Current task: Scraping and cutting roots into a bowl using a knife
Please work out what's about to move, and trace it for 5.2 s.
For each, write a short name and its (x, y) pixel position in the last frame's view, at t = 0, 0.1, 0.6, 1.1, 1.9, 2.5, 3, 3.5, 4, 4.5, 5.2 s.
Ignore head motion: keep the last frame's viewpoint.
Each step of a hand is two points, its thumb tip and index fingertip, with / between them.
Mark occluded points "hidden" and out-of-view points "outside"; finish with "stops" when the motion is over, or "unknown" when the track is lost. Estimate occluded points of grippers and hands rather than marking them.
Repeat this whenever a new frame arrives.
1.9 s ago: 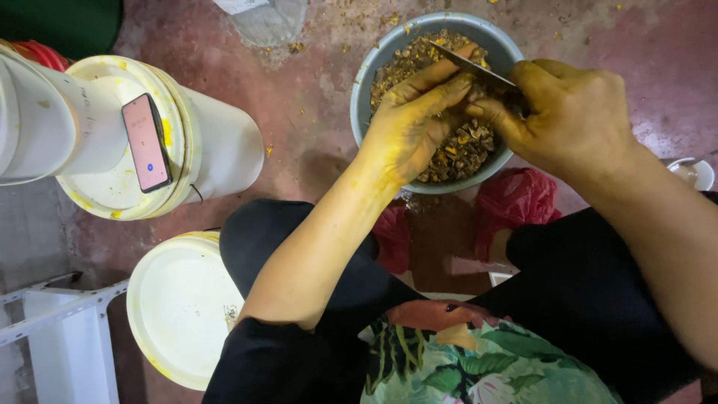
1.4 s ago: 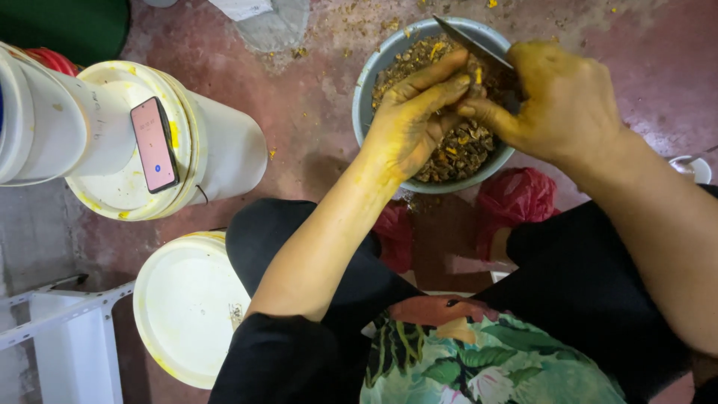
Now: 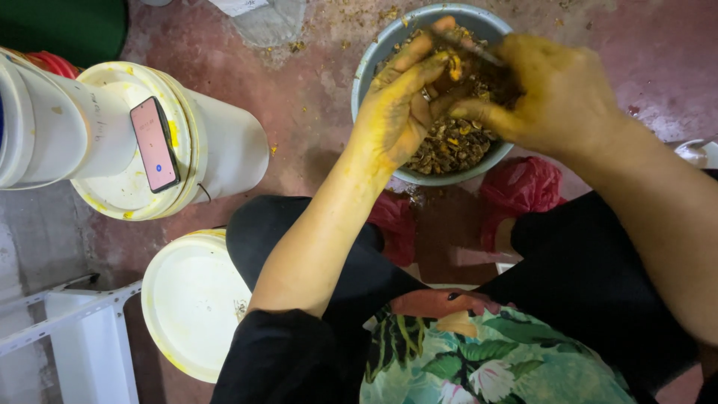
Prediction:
small kitchen knife: (478, 52) (477, 40) (480, 73) (470, 82) (473, 58) (471, 56) (484, 72) (469, 82) (474, 51) (479, 71) (478, 79)
slender turmeric root: (453, 64) (458, 63) (465, 71) (463, 64) (468, 71) (468, 74) (468, 74) (467, 63) (466, 76) (459, 72) (460, 61)
left hand: (438, 63)/(437, 44) (444, 70)/(442, 33) (452, 78)/(464, 40) (446, 72)/(459, 36) (457, 69)/(468, 27) (457, 68)/(472, 25) (455, 69)/(468, 36) (451, 69)/(465, 26) (453, 70)/(451, 50) (446, 69)/(456, 34) (447, 63)/(460, 27)
right hand: (460, 109)/(499, 60) (462, 98)/(504, 47) (455, 115)/(489, 65) (457, 106)/(483, 71) (473, 92)/(496, 51) (458, 107)/(501, 58) (461, 112)/(497, 61) (469, 97)/(485, 68) (460, 109)/(513, 69) (451, 110)/(490, 73) (460, 101)/(479, 73)

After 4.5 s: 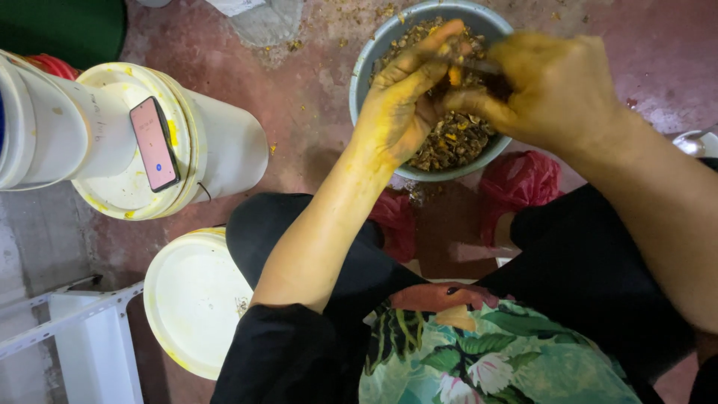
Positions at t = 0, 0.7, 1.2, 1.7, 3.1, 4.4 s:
small kitchen knife: (476, 65) (475, 73) (468, 77) (467, 54) (466, 65) (494, 35)
slender turmeric root: (455, 66) (456, 55) (459, 59) (462, 65) (458, 52) (460, 47)
right hand: (448, 104)/(487, 67) (457, 95)/(476, 67) (450, 106)/(482, 74) (446, 109)/(497, 60) (454, 91)/(496, 68) (491, 59)/(473, 33)

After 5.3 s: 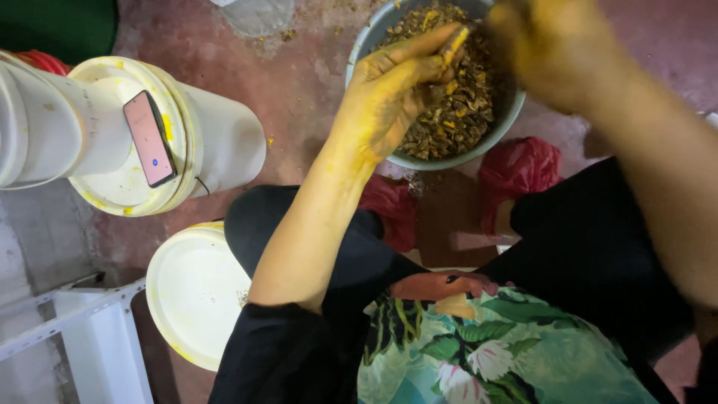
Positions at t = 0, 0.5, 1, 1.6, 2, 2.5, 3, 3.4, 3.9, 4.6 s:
small kitchen knife: (496, 34) (508, 51) (461, 68) (473, 55) (479, 57) (469, 60) (467, 54) (477, 51) (475, 26) (468, 43)
slender turmeric root: (453, 47) (451, 44) (439, 50) (448, 59) (433, 45) (430, 40) (443, 46) (460, 26) (448, 45) (452, 53)
left hand: (441, 68)/(454, 29) (434, 38)/(443, 16) (428, 37)/(443, 17) (436, 55)/(453, 37) (431, 46)/(442, 41) (424, 46)/(428, 34) (438, 41)/(442, 46) (434, 38)/(447, 14) (435, 42)/(445, 21) (436, 45)/(447, 27)
right hand: (498, 15)/(521, 29) (469, 36)/(464, 78) (453, 86)/(481, 60) (464, 75)/(487, 52) (454, 95)/(475, 52) (454, 83)/(467, 46) (440, 114)/(490, 62) (454, 85)/(481, 80) (485, 50)/(485, 44) (441, 93)/(504, 54)

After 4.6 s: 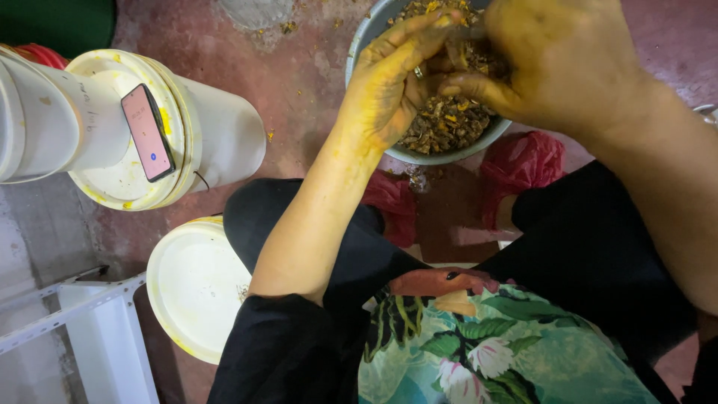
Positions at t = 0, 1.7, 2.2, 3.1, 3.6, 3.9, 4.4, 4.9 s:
small kitchen knife: (471, 34) hidden hidden (479, 27) (505, 23) (519, 21) (540, 18) (537, 24)
slender turmeric root: (454, 44) (451, 43) (459, 36) (444, 36) (411, 6) hidden hidden hidden
left hand: (438, 36)/(449, 16) (440, 36)/(450, 6) (457, 52)/(457, 11) (448, 49)/outside (403, 15)/(401, 7) unknown

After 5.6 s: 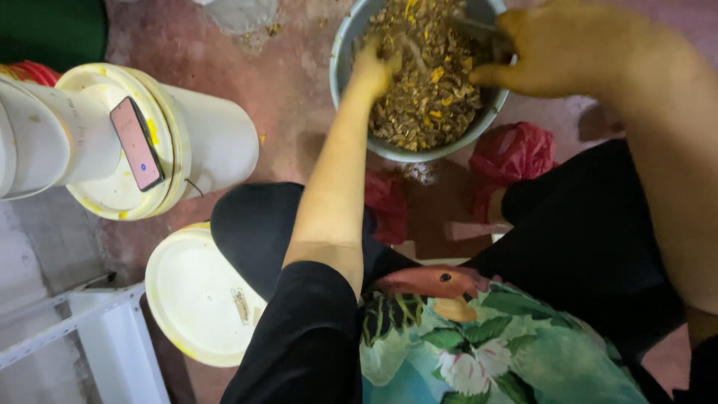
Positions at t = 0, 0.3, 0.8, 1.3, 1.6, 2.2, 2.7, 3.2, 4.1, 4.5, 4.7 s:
small kitchen knife: (485, 33) (494, 40) (487, 40) (446, 10) outside outside (449, 17) (451, 15) outside (460, 13) outside
knobby turmeric root: hidden hidden hidden (435, 27) (443, 5) (450, 3) outside (443, 0) outside outside (446, 5)
left hand: (391, 71)/(382, 50) (384, 131)/(392, 123) (406, 86)/(397, 77) (427, 22)/(424, 15) (429, 12)/outside (433, 11)/outside (429, 11)/outside (433, 10)/outside (430, 10)/outside (432, 11)/outside (436, 3)/outside
right hand: (476, 75)/(511, 50) (477, 80)/(508, 52) (478, 81)/(510, 55) (430, 56)/(469, 29) (442, 33)/(479, 10) (438, 40)/(485, 8) (435, 39)/(471, 11) (433, 36)/(463, 3) (443, 23)/outside (434, 45)/(488, 16) (432, 44)/(486, 1)

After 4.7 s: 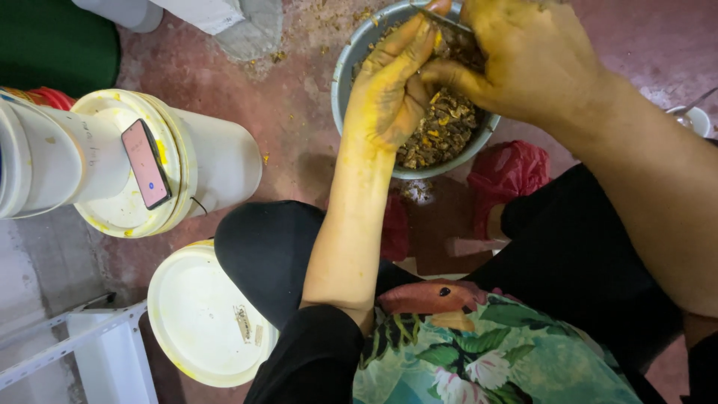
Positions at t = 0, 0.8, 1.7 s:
small kitchen knife: (457, 28) (437, 57) (426, 27)
knobby turmeric root: (436, 37) (429, 33) (421, 40)
left hand: (427, 36)/(435, 5) (413, 33)/(426, 8) (408, 33)/(414, 7)
right hand: (425, 72)/(473, 34) (427, 72)/(465, 58) (442, 42)/(456, 32)

